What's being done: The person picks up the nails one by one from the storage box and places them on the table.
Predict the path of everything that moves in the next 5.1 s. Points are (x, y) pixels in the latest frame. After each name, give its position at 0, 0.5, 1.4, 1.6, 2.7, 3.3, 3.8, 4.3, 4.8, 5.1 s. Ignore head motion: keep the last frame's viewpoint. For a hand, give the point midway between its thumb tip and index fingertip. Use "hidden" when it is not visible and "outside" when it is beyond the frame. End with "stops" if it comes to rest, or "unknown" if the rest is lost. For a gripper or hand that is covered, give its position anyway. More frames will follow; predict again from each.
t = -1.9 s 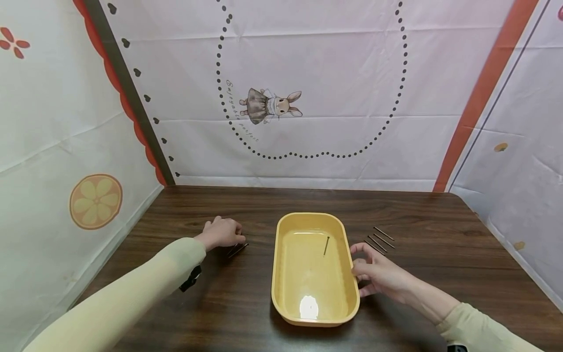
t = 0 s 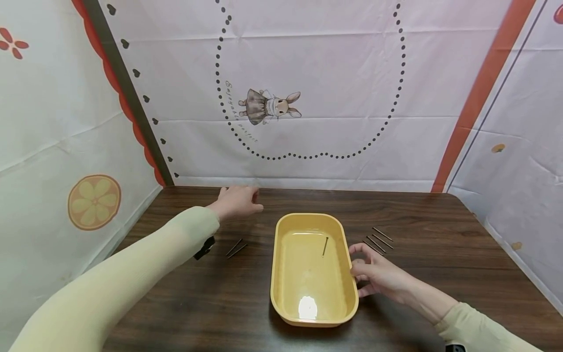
left hand: (255, 206) (270, 203) (297, 206) (305, 208) (329, 223) (332, 228) (330, 239) (328, 243) (327, 249) (324, 251)

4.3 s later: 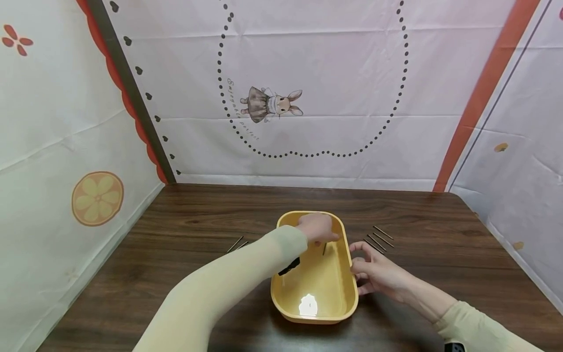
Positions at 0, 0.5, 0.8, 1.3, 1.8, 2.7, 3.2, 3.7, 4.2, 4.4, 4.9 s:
thin dark metal nail: (325, 247) (325, 247) (325, 247) hidden hidden (315, 253) (311, 247) (304, 238) hidden hidden hidden
left hand: (329, 241) (328, 247) (325, 249) (324, 247) (324, 247) (322, 252) (317, 243) (311, 233) (287, 210) (274, 210) (251, 210)

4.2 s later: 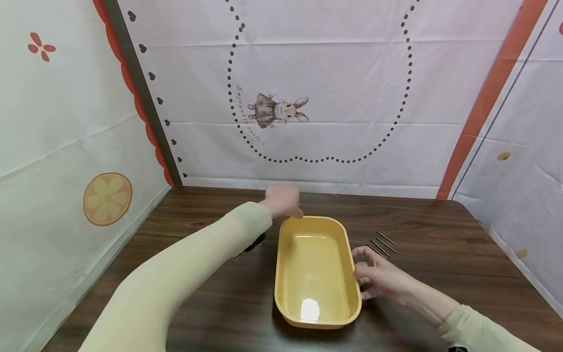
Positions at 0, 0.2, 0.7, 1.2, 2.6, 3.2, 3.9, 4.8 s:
left hand: (292, 213) (280, 212) (257, 213) (247, 213) (234, 235) (231, 242) stops

